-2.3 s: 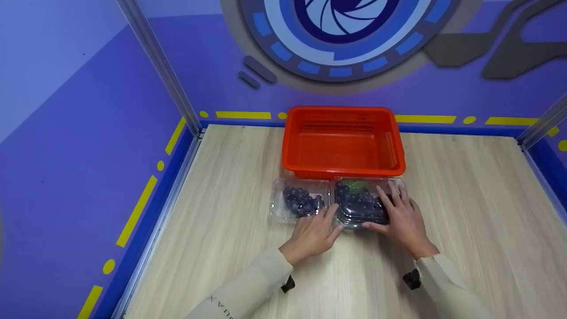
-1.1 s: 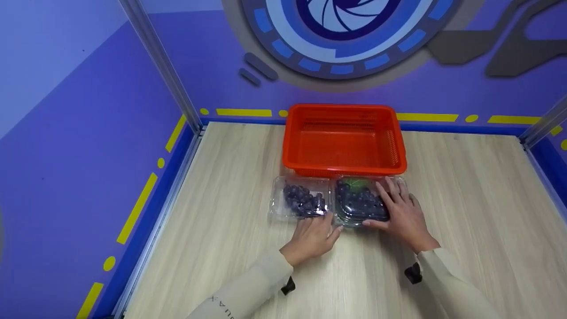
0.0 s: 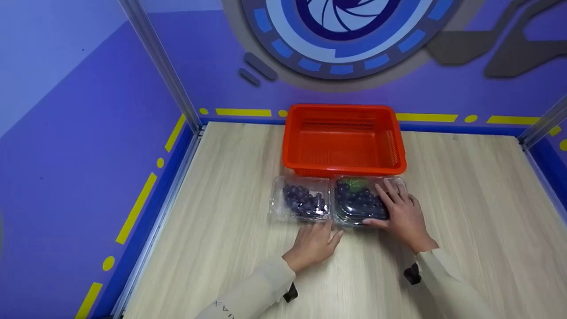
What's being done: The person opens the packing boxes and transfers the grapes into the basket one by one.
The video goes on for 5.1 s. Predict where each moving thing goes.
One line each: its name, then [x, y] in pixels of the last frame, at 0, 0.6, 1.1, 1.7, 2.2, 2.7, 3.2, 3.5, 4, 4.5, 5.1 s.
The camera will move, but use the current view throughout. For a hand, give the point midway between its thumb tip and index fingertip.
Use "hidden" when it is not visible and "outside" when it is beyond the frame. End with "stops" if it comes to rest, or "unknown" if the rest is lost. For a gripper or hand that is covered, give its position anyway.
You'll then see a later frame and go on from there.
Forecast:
left hand: [340, 233] [342, 234] [344, 234] [346, 233] [349, 233] stops

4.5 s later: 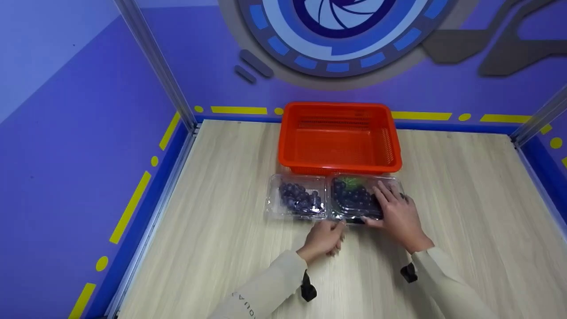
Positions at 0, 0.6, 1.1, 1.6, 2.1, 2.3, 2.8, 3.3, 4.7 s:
right hand: [371, 207] [371, 206] [371, 206] [372, 205] [372, 204] [373, 203] [371, 201] [370, 199] [374, 194]

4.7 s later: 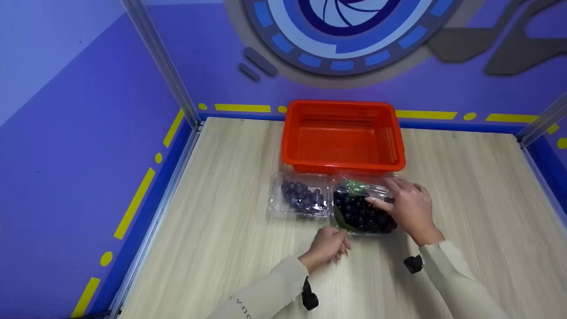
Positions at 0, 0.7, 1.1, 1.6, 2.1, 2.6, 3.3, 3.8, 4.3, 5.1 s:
left hand: [350, 242] [349, 244] [349, 245] [348, 246] [348, 246] [349, 249] [348, 252] [350, 250] [348, 254] [353, 243]
right hand: [377, 193] [394, 183] [405, 175] [420, 165] [428, 165] [421, 181] [418, 185] [413, 188] [415, 198] [417, 207]

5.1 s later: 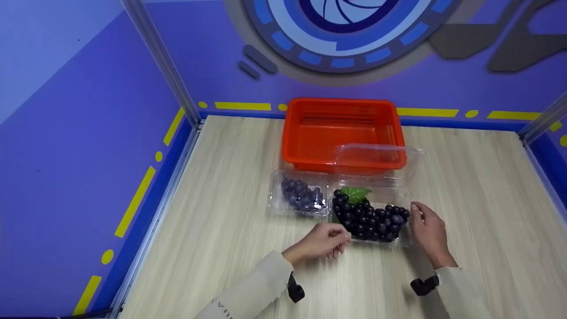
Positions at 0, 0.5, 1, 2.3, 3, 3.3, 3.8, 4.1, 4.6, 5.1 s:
left hand: [353, 243] [355, 234] [362, 226] [376, 225] [379, 226] [382, 226] [376, 225] [373, 220] stops
right hand: [417, 206] [416, 207] [415, 211] [408, 212] [407, 212] [406, 212] [411, 212] stops

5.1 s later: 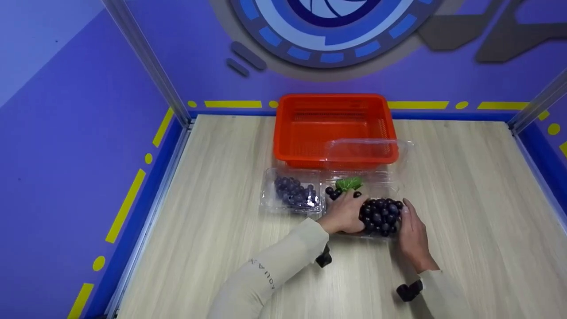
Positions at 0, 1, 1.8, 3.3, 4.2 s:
bunch of dark grapes with green leaves: [364, 212] [364, 201] [362, 190] [356, 164] [345, 143]
left hand: [367, 213] [367, 206] [363, 197] [356, 172] [347, 150]

